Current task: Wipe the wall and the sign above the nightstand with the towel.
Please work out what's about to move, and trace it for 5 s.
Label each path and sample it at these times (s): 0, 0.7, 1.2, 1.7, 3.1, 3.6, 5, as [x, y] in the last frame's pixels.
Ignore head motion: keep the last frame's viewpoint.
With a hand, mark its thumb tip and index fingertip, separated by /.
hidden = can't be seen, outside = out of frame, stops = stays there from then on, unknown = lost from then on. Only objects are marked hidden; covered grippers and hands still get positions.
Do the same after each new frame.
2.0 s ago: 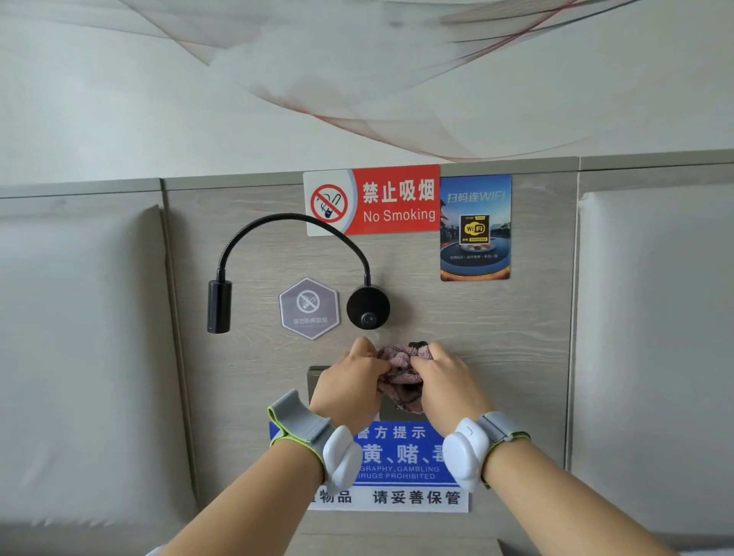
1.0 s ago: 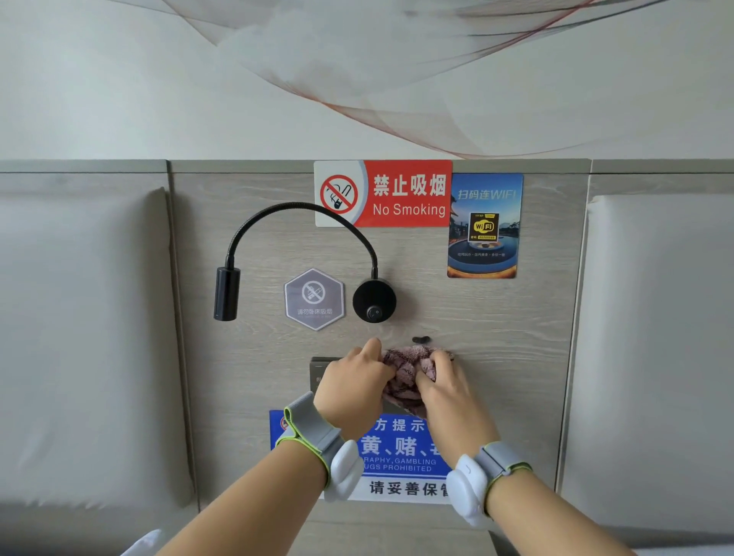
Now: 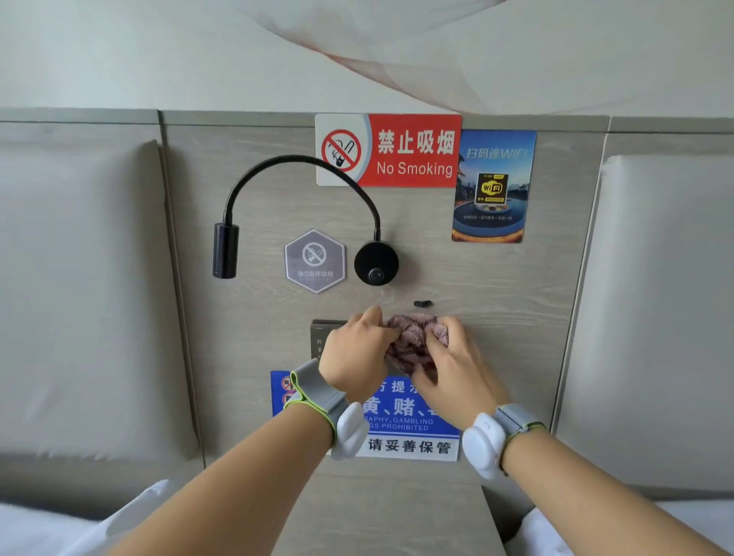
pink diamond-patterned towel: [412, 343] [407, 354] [409, 352] [410, 337] [400, 397] [400, 388] [430, 372]
left hand: [381, 340]/[398, 329] [373, 353]/[393, 340] [369, 352]/[390, 344] [375, 334]/[390, 327] [353, 364]/[385, 361] [352, 335]/[366, 324] [441, 332]/[422, 333]
right hand: [422, 367]/[429, 342] [460, 372]/[447, 372] [456, 367]/[441, 371] [468, 362]/[453, 359] [398, 378]/[430, 378] [405, 358]/[402, 353] [402, 370]/[407, 342]

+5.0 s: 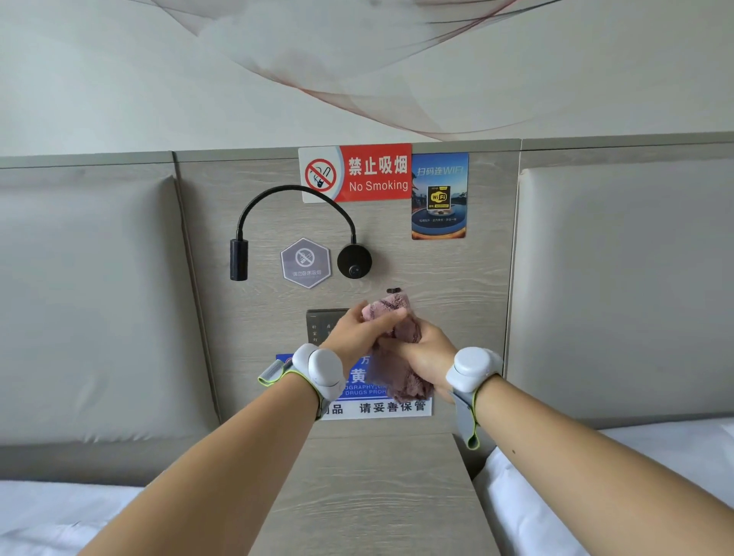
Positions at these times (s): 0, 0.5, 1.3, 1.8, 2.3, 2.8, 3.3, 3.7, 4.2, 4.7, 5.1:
pink diamond-patterned towel: [397, 342] [401, 347] [407, 330] [415, 347] [411, 334] [409, 357] [392, 367] [363, 369] [356, 327] [360, 359] [366, 367]
left hand: [402, 311]/[391, 314] [409, 320]/[396, 310] [414, 306]/[395, 308] [417, 320]/[405, 317] [417, 309]/[396, 308] [406, 335]/[390, 339] [375, 356]/[362, 359] [348, 353]/[336, 358] [349, 298]/[335, 303] [348, 331]/[342, 331] [344, 346]/[341, 342]
right hand: [377, 341]/[380, 322] [410, 341]/[406, 352] [409, 327]/[414, 352] [415, 343]/[418, 369] [415, 332]/[425, 355] [421, 350]/[437, 365] [402, 358]/[420, 370] [376, 354]/[390, 371] [369, 316]/[381, 338] [368, 347]/[378, 367] [369, 359]/[381, 376]

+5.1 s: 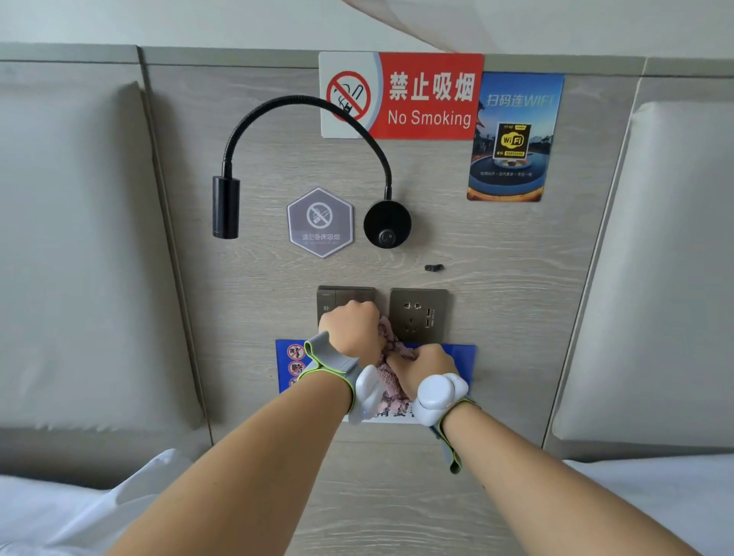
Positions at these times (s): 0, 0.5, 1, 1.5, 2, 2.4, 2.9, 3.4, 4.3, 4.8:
pink diamond-patterned towel: [390, 365] [388, 319] [359, 293] [394, 296] [429, 299] [478, 306] [432, 289] [404, 326] [356, 335] [344, 347]
left hand: [364, 336]/[359, 330] [365, 282]/[346, 294] [329, 273]/[307, 284] [360, 276]/[346, 286] [395, 277]/[386, 287] [448, 281]/[428, 285] [423, 265]/[401, 280] [431, 240]/[404, 265] [330, 304]/[318, 304] [323, 322]/[292, 322]
right hand: [394, 354]/[411, 379] [399, 316]/[411, 328] [379, 267]/[407, 280] [412, 276]/[430, 284] [446, 281]/[465, 288] [511, 282]/[525, 293] [462, 268]/[463, 229] [438, 262]/[413, 258] [383, 311]/[398, 321] [381, 332]/[398, 357]

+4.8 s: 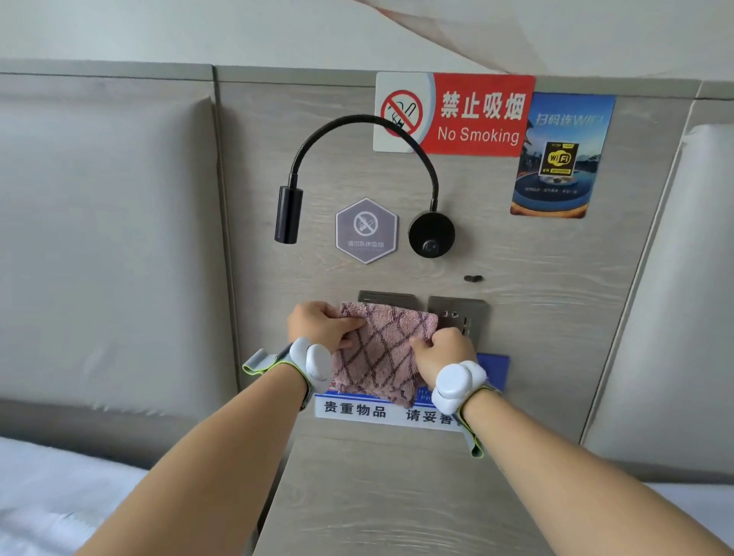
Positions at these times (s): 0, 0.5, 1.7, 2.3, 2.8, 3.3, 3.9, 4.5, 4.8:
pink diamond-patterned towel: [382, 351] [395, 374] [457, 363] [446, 358] [496, 305] [519, 157] outside outside outside
left hand: [362, 325]/[334, 324] [374, 343]/[352, 342] [442, 336]/[418, 348] [415, 324]/[399, 334] [438, 232]/[398, 243] [486, 110]/[455, 100] outside outside outside
right hand: [417, 338]/[435, 363] [429, 357]/[451, 375] [491, 349]/[508, 367] [484, 340]/[516, 358] [567, 263]/[655, 313] [584, 149]/[624, 186] outside outside outside

